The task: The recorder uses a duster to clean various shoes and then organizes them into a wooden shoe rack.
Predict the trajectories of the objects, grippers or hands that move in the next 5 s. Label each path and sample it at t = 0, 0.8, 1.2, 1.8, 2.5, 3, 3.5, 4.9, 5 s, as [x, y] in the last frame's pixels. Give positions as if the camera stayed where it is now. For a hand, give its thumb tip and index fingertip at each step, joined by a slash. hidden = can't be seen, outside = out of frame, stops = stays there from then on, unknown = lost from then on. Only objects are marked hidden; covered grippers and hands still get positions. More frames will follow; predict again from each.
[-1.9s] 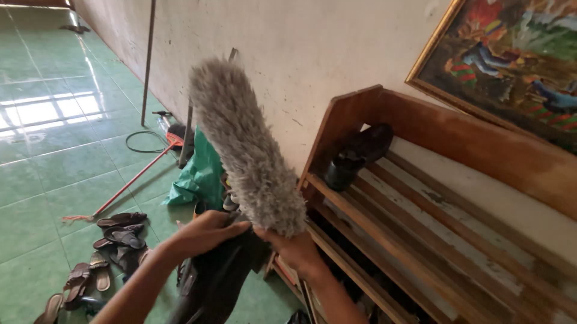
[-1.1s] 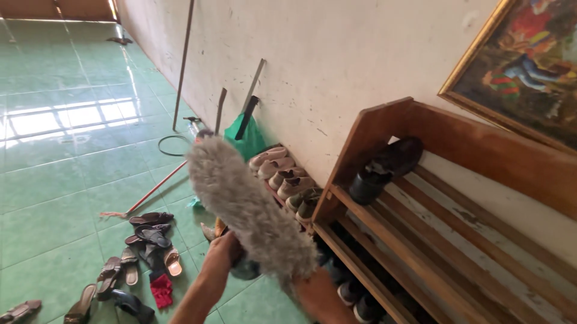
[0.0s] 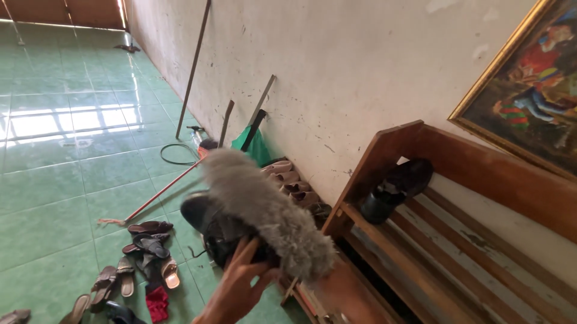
gray fluffy duster: [267, 214] [286, 203] [344, 227] [537, 247] [495, 222] [492, 207] [497, 209] stops
black lace-up shoe: [221, 229] [223, 201] [282, 200] [498, 228] [446, 222] [449, 211] stops
black lace-up shoe: [397, 189] [397, 189] [397, 189] [397, 189] [397, 189] [399, 181] [406, 183] stops
left hand: [274, 275]/[270, 271] [258, 254]/[252, 252] [295, 237]/[291, 232] [484, 281]/[470, 265] [410, 237]/[407, 223] [416, 212]/[409, 188] [403, 214]/[406, 180] stops
right hand: [311, 271]/[315, 261] [314, 251]/[314, 253] [361, 283]/[363, 289] outside [527, 294]/[523, 291] [515, 267]/[510, 260] [523, 270]/[517, 268] [520, 266]/[517, 262] [522, 264]/[519, 261]

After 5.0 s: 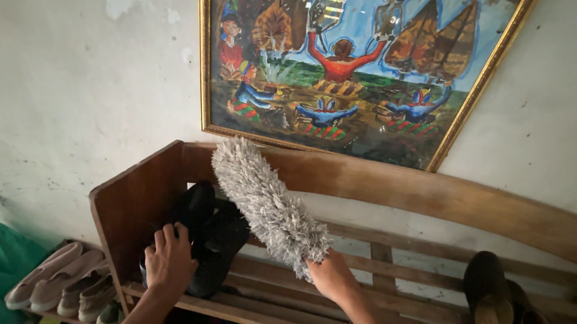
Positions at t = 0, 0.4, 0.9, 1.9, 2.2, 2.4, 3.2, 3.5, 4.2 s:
gray fluffy duster: [270, 205] [272, 204] [274, 207] [287, 212] [318, 209] [373, 210] [383, 201] [383, 203] [307, 216]
black lace-up shoe: [183, 222] [183, 221] [184, 222] [181, 230] [208, 254] stops
black heeled mule with tan insole: [488, 293] [488, 293] [488, 293] [488, 293] [488, 293] [488, 293] [349, 239] [338, 256] [272, 293]
left hand: [195, 265]/[178, 225] [196, 265]/[178, 225] [199, 261]/[178, 225] [200, 259]/[194, 247] [289, 211]/[280, 210] [347, 219]/[341, 221] [362, 242]/[361, 256] [324, 242]/[323, 252] [263, 305]/[266, 312]
right hand: [306, 252]/[306, 247] [308, 252]/[309, 249] [310, 255]/[309, 253] [322, 268]/[323, 261] [356, 276]/[358, 270] [419, 284]/[419, 273] [439, 274]/[434, 257] [432, 272]/[433, 266] [366, 299]/[368, 291]

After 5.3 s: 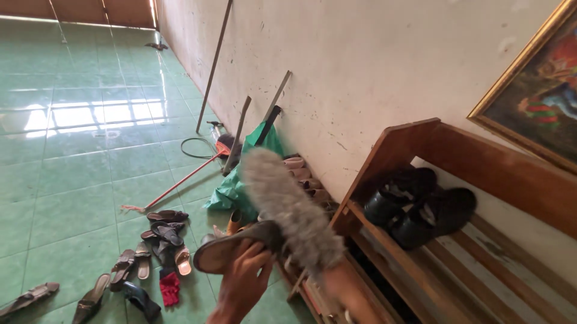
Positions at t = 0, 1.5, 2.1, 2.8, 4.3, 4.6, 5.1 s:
gray fluffy duster: [291, 212] [278, 214] [263, 198] [286, 185] [327, 198] [330, 211] [315, 219]
black heeled mule with tan insole: [236, 248] [221, 262] [239, 269] [243, 257] [254, 270] [267, 264] [241, 283]
left hand: [272, 260]/[270, 259] [261, 249]/[255, 253] [189, 234]/[234, 227] [181, 231]/[245, 222] [269, 274]/[271, 281] [280, 256]/[272, 266] [233, 242]/[234, 264]
right hand: [316, 255]/[319, 254] [310, 261]/[307, 270] [310, 258]/[307, 263] [329, 258]/[331, 269] [346, 257]/[346, 257] [342, 266]/[346, 263] [342, 285]/[344, 295]

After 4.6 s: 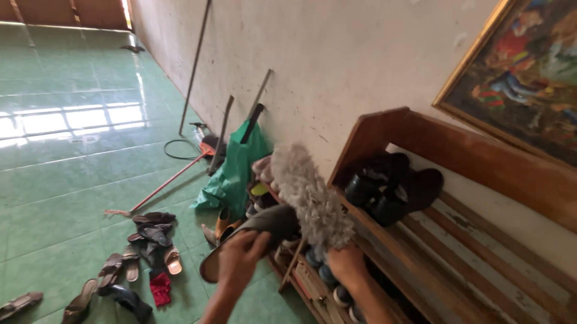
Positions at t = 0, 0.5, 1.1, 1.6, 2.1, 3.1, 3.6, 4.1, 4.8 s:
gray fluffy duster: [311, 196] [296, 203] [247, 206] [259, 187] [278, 192] [268, 193] [276, 202] [315, 164] [295, 161]
black heeled mule with tan insole: [252, 237] [228, 264] [251, 266] [253, 262] [238, 261] [244, 256] [250, 257] [267, 246] [264, 250]
left hand: [265, 234]/[258, 244] [220, 229]/[222, 251] [243, 237]/[252, 223] [258, 241]/[258, 229] [254, 246]/[259, 232] [256, 245]/[259, 244] [259, 256]/[258, 253] [268, 265]/[270, 258] [257, 261]/[263, 248]
right hand: [324, 245]/[327, 243] [323, 261]/[326, 270] [315, 263]/[316, 270] [309, 239]/[310, 248] [308, 240]/[311, 248] [308, 248]/[312, 249] [312, 251]/[320, 248] [321, 221]/[324, 225] [302, 230]/[306, 229]

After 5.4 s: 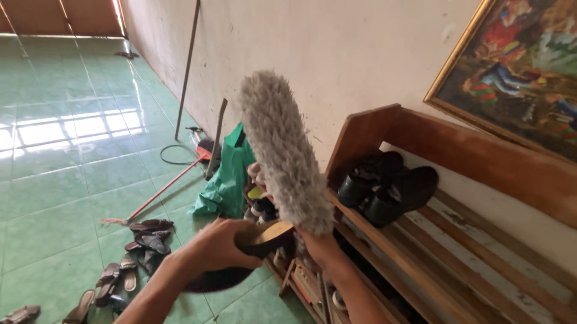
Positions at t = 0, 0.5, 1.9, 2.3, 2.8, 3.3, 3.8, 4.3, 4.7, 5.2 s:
gray fluffy duster: [287, 153] [250, 186] [221, 196] [229, 191] [226, 184] [209, 214] [263, 189] [242, 185] [216, 191] [221, 206]
black heeled mule with tan insole: [239, 257] [224, 266] [236, 296] [225, 287] [214, 268] [224, 291] [214, 269] [199, 246] [197, 250] [175, 241]
left hand: [257, 265]/[254, 240] [247, 235]/[248, 238] [218, 242]/[241, 238] [204, 243]/[227, 237] [195, 241]/[209, 241] [210, 256]/[202, 235] [222, 249]/[198, 235] [214, 266]/[185, 230] [210, 260]/[194, 235] [182, 260]/[180, 225]
right hand: [298, 220]/[309, 207] [305, 230]/[306, 237] [277, 269]/[273, 269] [274, 260]/[280, 281] [277, 265]/[284, 281] [275, 275]/[277, 276] [289, 251]/[295, 266] [272, 253]/[277, 258] [264, 264]/[266, 264] [266, 269]/[270, 265]

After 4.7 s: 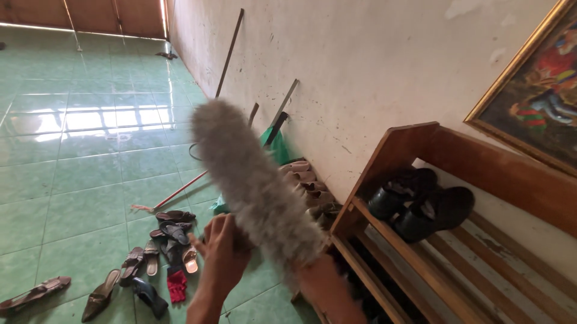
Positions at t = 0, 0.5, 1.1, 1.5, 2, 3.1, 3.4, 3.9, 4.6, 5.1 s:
gray fluffy duster: [256, 184] [259, 198] [267, 172] [214, 200] [184, 202] [286, 187] [237, 188] [246, 182] [320, 202] [299, 185]
black heeled mule with tan insole: [239, 236] [224, 224] [252, 231] [271, 232] [294, 233] [241, 225] [220, 228] [219, 228] [240, 227] [230, 229]
left hand: [248, 246]/[238, 221] [227, 242]/[231, 208] [244, 247]/[247, 212] [245, 254]/[246, 236] [238, 301]/[240, 279] [209, 216]/[210, 224] [209, 213]/[210, 219] [201, 215]/[204, 222] [182, 222]/[187, 222] [175, 222]/[178, 223]
right hand: [296, 258]/[296, 259] [297, 263]/[300, 261] [293, 263]/[290, 259] [280, 266]/[277, 272] [127, 186]/[86, 158] [303, 243]/[303, 255] [294, 235]/[292, 234] [319, 250]/[315, 255] [320, 240]/[321, 259] [307, 234]/[301, 237]

